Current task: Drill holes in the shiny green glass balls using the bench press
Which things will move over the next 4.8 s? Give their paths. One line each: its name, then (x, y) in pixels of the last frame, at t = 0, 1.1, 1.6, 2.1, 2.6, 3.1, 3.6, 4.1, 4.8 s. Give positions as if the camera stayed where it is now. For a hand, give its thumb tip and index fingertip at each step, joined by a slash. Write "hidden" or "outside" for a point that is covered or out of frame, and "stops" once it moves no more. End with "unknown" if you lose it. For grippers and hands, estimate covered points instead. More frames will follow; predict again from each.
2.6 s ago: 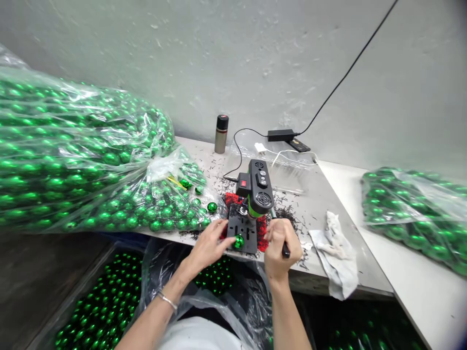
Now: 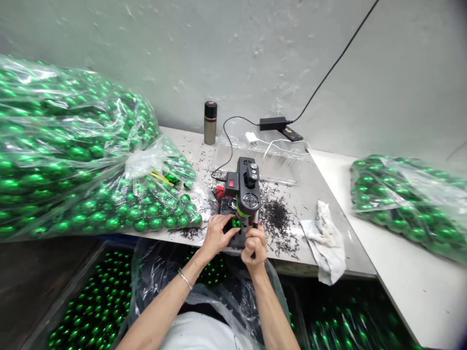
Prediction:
drill press lever with black grip: (255, 252) (271, 249) (272, 249) (271, 250) (270, 252) (269, 253) (260, 253) (271, 253) (272, 250)
shiny green ball: hidden (197, 183) (225, 214) (232, 216) (231, 221) (237, 221) (237, 222) (236, 221) hidden
left hand: (238, 225)/(236, 216) (198, 185)/(198, 184) (226, 212)/(222, 209) (238, 220)/(232, 213) (236, 226)/(236, 217) (239, 225)/(239, 219) (240, 226)/(239, 220) (238, 228)/(239, 219) (200, 187)/(202, 185)
right hand: (252, 240)/(245, 245) (265, 225)/(255, 240) (264, 226)/(255, 239) (264, 227)/(255, 241) (263, 228)/(254, 240) (262, 230)/(254, 242) (258, 241)/(248, 245) (266, 230)/(257, 241) (265, 227)/(256, 240)

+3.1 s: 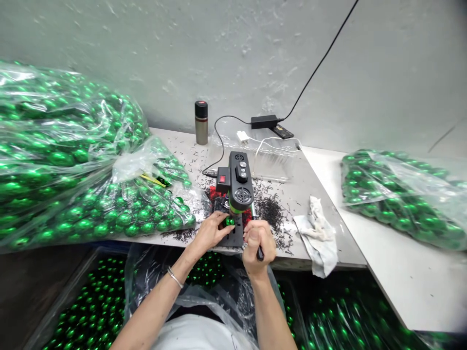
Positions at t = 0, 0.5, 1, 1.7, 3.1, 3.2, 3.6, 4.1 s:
left hand: (233, 225)/(232, 219) (233, 226)/(233, 220) (232, 228)/(232, 219) (192, 189)/(194, 187) (231, 222)/(227, 213) (231, 222)/(229, 213) (235, 226)/(233, 216) (234, 227)/(233, 218)
right hand: (253, 230)/(245, 242) (250, 241)/(241, 245) (256, 229)/(248, 241) (255, 226)/(247, 240) (256, 225)/(248, 239) (256, 225)/(248, 239) (252, 231)/(245, 244) (248, 240)/(241, 246)

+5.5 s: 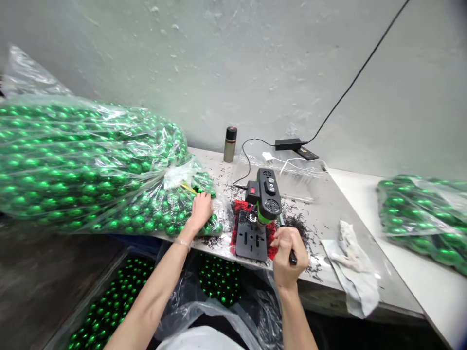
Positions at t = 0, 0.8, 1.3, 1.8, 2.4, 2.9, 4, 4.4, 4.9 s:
drill press lever with black grip: (292, 257) (290, 260) (289, 260) (284, 264) (274, 264) (297, 257) (290, 260) (288, 261) (285, 264)
shiny green ball: hidden (224, 212) (249, 231) (253, 236) (254, 235) (245, 249) hidden hidden hidden
shiny green ball: hidden hidden hidden (216, 203) (216, 203) (216, 203) (244, 229) (251, 230) (255, 233)
left hand: (212, 203)/(216, 200) (222, 209)/(225, 204) (251, 236)/(250, 226) (254, 238)/(254, 230) (256, 240)/(254, 230) (247, 254)/(247, 239) (247, 229)/(242, 224) (251, 235)/(249, 226) (255, 241)/(253, 230)
right hand: (284, 234)/(275, 247) (283, 237)/(273, 248) (283, 238)/(271, 249) (278, 244)/(270, 253) (272, 253)/(264, 257) (287, 233)/(278, 247) (282, 238)/(272, 248) (282, 239)/(272, 248) (280, 244)/(271, 253)

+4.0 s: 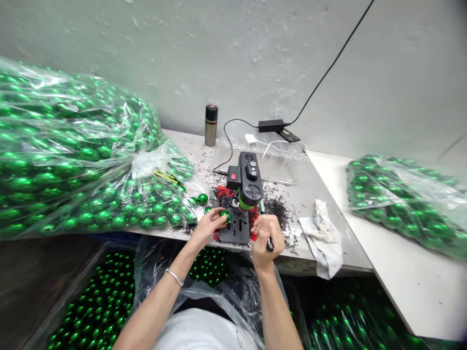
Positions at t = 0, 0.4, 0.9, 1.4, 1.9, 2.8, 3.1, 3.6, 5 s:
drill press lever with black grip: (270, 243) (268, 244) (266, 247) (261, 250) (272, 245) (270, 245) (270, 243) (279, 235) (272, 245)
shiny green ball: (225, 216) (233, 216) (237, 218) (237, 217) (235, 218) hidden hidden hidden hidden
shiny green ball: (208, 210) (208, 210) (208, 210) (208, 210) (208, 210) (213, 204) (224, 214) (232, 215) (236, 220)
left hand: (229, 215)/(225, 210) (234, 220)/(232, 212) (238, 225)/(236, 214) (238, 225)/(237, 215) (237, 225)/(235, 215) (219, 204)/(219, 199) (224, 211)/(227, 207) (234, 218)/(233, 210) (238, 225)/(236, 214)
right hand: (263, 223)/(254, 232) (263, 223)/(254, 233) (261, 228)/(252, 238) (260, 237)/(249, 242) (265, 225)/(257, 236) (263, 224)/(255, 236) (264, 221)/(256, 234) (270, 210)/(263, 227) (265, 225)/(257, 236)

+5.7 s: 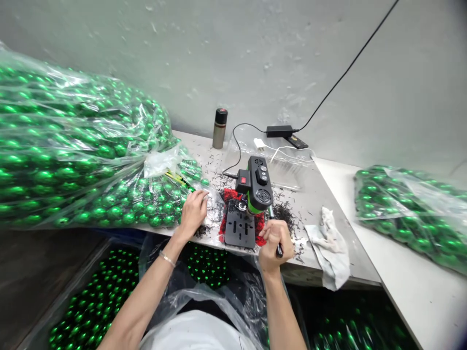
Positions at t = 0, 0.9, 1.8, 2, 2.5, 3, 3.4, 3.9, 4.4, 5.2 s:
drill press lever with black grip: (279, 250) (277, 250) (277, 250) (277, 250) (273, 253) (268, 254) (281, 250) (281, 248) (279, 249) (283, 247)
shiny green ball: hidden (211, 185) (236, 219) (240, 222) (243, 223) (243, 224) (242, 223) hidden hidden hidden
shiny green ball: hidden hidden hidden hidden hidden hidden hidden hidden (213, 200) (245, 220)
left hand: (206, 199)/(210, 194) (215, 186)/(215, 181) (239, 224)/(237, 215) (241, 226)/(241, 216) (244, 227)/(242, 218) (244, 228)/(243, 218) (244, 230)/(243, 219) (204, 202)/(207, 200) (215, 204)/(216, 197) (243, 225)/(243, 215)
right hand: (274, 227)/(264, 238) (271, 229)/(261, 238) (271, 229)/(262, 239) (270, 228)/(261, 239) (268, 234)/(259, 243) (266, 242)/(255, 246) (274, 229)/(265, 240) (274, 225)/(264, 238) stops

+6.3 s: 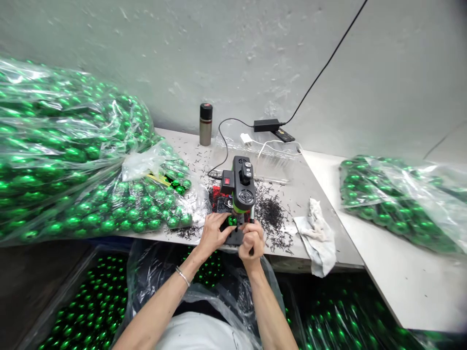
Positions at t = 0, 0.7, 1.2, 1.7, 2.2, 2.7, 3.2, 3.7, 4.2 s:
drill press lever with black grip: (251, 249) (263, 249) (263, 249) (270, 243) (264, 248) (250, 249) (271, 244) (264, 249) (262, 249)
shiny green ball: (232, 221) (220, 279) hidden hidden hidden hidden hidden hidden hidden
shiny green ball: hidden (184, 186) (195, 193) (229, 218) (232, 222) (231, 221) (223, 232) hidden hidden
left hand: (233, 225)/(232, 216) (187, 201)/(191, 196) (200, 195)/(200, 187) (231, 222)/(230, 214) (234, 226)/(233, 216) (234, 226)/(233, 216) (224, 241)/(226, 226) (188, 190)/(187, 187) (195, 190)/(192, 186)
right hand: (249, 236)/(242, 243) (258, 229)/(248, 238) (258, 228)/(248, 238) (263, 219)/(253, 233) (258, 228)/(249, 237) (249, 239)/(242, 244) (263, 220)/(255, 234) (259, 227)/(250, 240) (257, 228)/(248, 240)

